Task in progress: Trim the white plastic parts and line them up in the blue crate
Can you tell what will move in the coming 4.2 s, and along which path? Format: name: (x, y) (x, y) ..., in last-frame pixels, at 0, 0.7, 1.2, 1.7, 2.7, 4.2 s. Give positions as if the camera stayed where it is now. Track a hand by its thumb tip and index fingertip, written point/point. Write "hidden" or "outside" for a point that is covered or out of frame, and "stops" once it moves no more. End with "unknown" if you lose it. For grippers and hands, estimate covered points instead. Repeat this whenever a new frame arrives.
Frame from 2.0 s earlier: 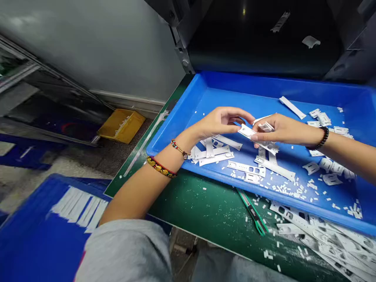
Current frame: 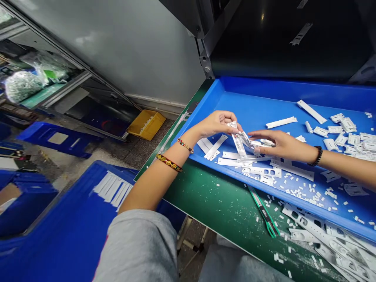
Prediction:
handful of white plastic pieces: (261, 143) (281, 126) (286, 126) (295, 116) (294, 123) (295, 147)
left hand: (239, 134)/(234, 127) (214, 130)/(213, 129) (215, 141)/(218, 139) (225, 147)/(229, 146) (234, 134)/(234, 138) (279, 158)/(273, 151)
right hand: (254, 150)/(246, 138) (269, 122)/(274, 138) (274, 123)/(285, 137) (283, 114)/(288, 125) (285, 130)/(299, 134) (282, 158)/(277, 152)

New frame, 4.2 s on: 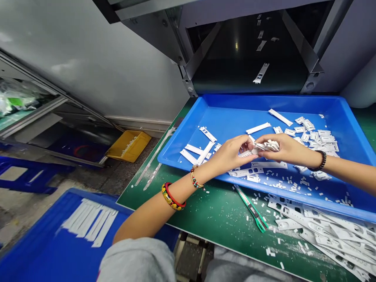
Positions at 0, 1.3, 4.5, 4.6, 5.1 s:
handful of white plastic pieces: (266, 146) outside hidden hidden hidden
left hand: (255, 156)/(250, 152) (187, 235)/(190, 226) unknown
right hand: (257, 155)/(254, 152) outside (329, 258)/(322, 218) (329, 260)/(322, 217) (355, 237)/(343, 192)

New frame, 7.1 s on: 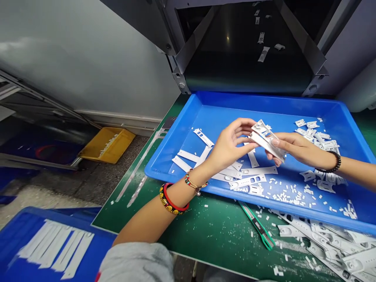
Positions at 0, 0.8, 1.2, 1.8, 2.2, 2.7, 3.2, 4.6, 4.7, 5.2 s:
bundle of long white plastic strips: (263, 143) (251, 141) (239, 131) (241, 132) (247, 135) (252, 143) (241, 129) (237, 133) (239, 133) (226, 126)
white slotted plastic strip: (269, 136) (266, 144) (264, 132) (274, 153) (292, 207) hidden hidden hidden hidden hidden
white plastic strip: (261, 132) (261, 132) (261, 132) (261, 132) (261, 132) (261, 132) (261, 132) (256, 135) (256, 137) hidden
left hand: (261, 147)/(255, 128) (250, 127)/(258, 129) (243, 121)/(254, 122) (249, 130)/(254, 136) (252, 136)/(255, 142) (258, 145)/(260, 149) (241, 133)/(246, 128) (247, 136)/(244, 130) (254, 135)/(247, 132) (233, 123)/(231, 122)
right hand: (271, 142)/(267, 154) (270, 152)/(252, 156) (276, 136)/(278, 135) (286, 156)/(281, 149) (316, 216)/(309, 227) (326, 238)/(309, 233) (268, 136)/(262, 127) (261, 146)/(265, 142) (260, 149)/(264, 146) (254, 153)/(250, 144)

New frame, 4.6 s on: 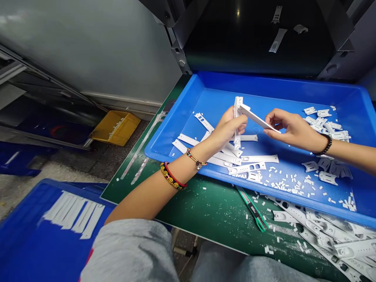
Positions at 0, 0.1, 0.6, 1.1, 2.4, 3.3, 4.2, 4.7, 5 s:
bundle of long white plastic strips: (238, 118) (240, 118) (227, 109) (222, 112) (235, 113) (232, 111) (236, 116) (238, 117) (241, 118)
white plastic strip: (246, 138) (246, 138) (246, 138) (255, 109) hidden hidden hidden hidden hidden
white slotted plastic strip: (247, 168) (247, 168) (247, 168) (247, 168) (249, 169) (254, 119) (256, 129) stops
white plastic strip: hidden hidden hidden hidden (275, 111) (275, 111) (277, 108) (264, 123) (265, 127)
left hand: (248, 121)/(246, 115) (256, 120)/(249, 116) (235, 106)/(232, 105) (242, 108)/(229, 101) (252, 102)/(243, 112) (260, 117)/(244, 109) (261, 121)/(250, 112) (259, 123)/(254, 115) (261, 127)/(256, 118)
right hand: (263, 133)/(268, 129) (262, 136)/(266, 132) (255, 140)/(251, 131) (261, 129)/(266, 125) (258, 171)/(258, 163) (262, 142)/(272, 144) (277, 112)/(280, 104) (258, 136)/(258, 132) (253, 141)/(256, 137)

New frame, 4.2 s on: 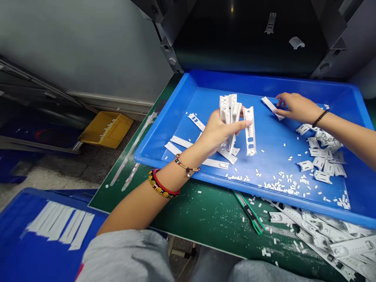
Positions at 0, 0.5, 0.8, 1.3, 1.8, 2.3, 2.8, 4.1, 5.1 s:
bundle of long white plastic strips: (230, 118) (232, 119) (235, 120) (240, 117) (232, 110) (240, 114) (234, 114) (200, 238) (191, 234)
white slotted plastic strip: (250, 131) (247, 133) (248, 131) (256, 134) (284, 223) (273, 210) (273, 210) hidden hidden
white plastic strip: (272, 108) (259, 126) (259, 130) (266, 131) (285, 217) (276, 193) (262, 140) hidden hidden
left hand: (256, 123)/(245, 114) (253, 126)/(248, 116) (255, 129)/(250, 120) (259, 132)/(253, 120) (247, 117)/(247, 117) (261, 123)/(251, 122) (254, 117)/(246, 118) (218, 224)/(208, 219) (219, 225)/(201, 228)
right hand: (273, 112)/(275, 103) (253, 138)/(253, 134) (248, 143)/(251, 138) (252, 141)/(255, 139) (302, 248)/(322, 234) (286, 197)/(288, 195) (266, 145)/(269, 142) (272, 232)/(276, 229) (243, 155)/(244, 151)

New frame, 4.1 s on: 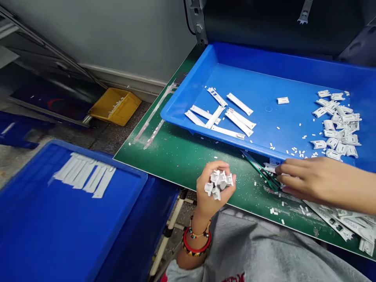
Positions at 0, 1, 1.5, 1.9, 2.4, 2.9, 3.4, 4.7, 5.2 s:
green utility knife: (262, 172) (262, 172) (262, 172) (262, 172) (253, 169) (277, 211) (272, 187) (260, 228) (283, 178)
bundle of long white plastic strips: (219, 183) (211, 180) (221, 201) (215, 201) (209, 201) (194, 187) (196, 185) (210, 189) (220, 198)
left hand: (234, 176)/(227, 168) (237, 173)/(218, 177) (260, 217)/(232, 184) unknown
right hand: (285, 183)/(285, 185) (260, 123)/(261, 121) (244, 210)/(250, 206) (260, 203)/(259, 195) (265, 176)/(264, 176) (277, 218)/(275, 216) (273, 192)/(275, 187) (272, 235)/(259, 216) (282, 188)/(278, 192)

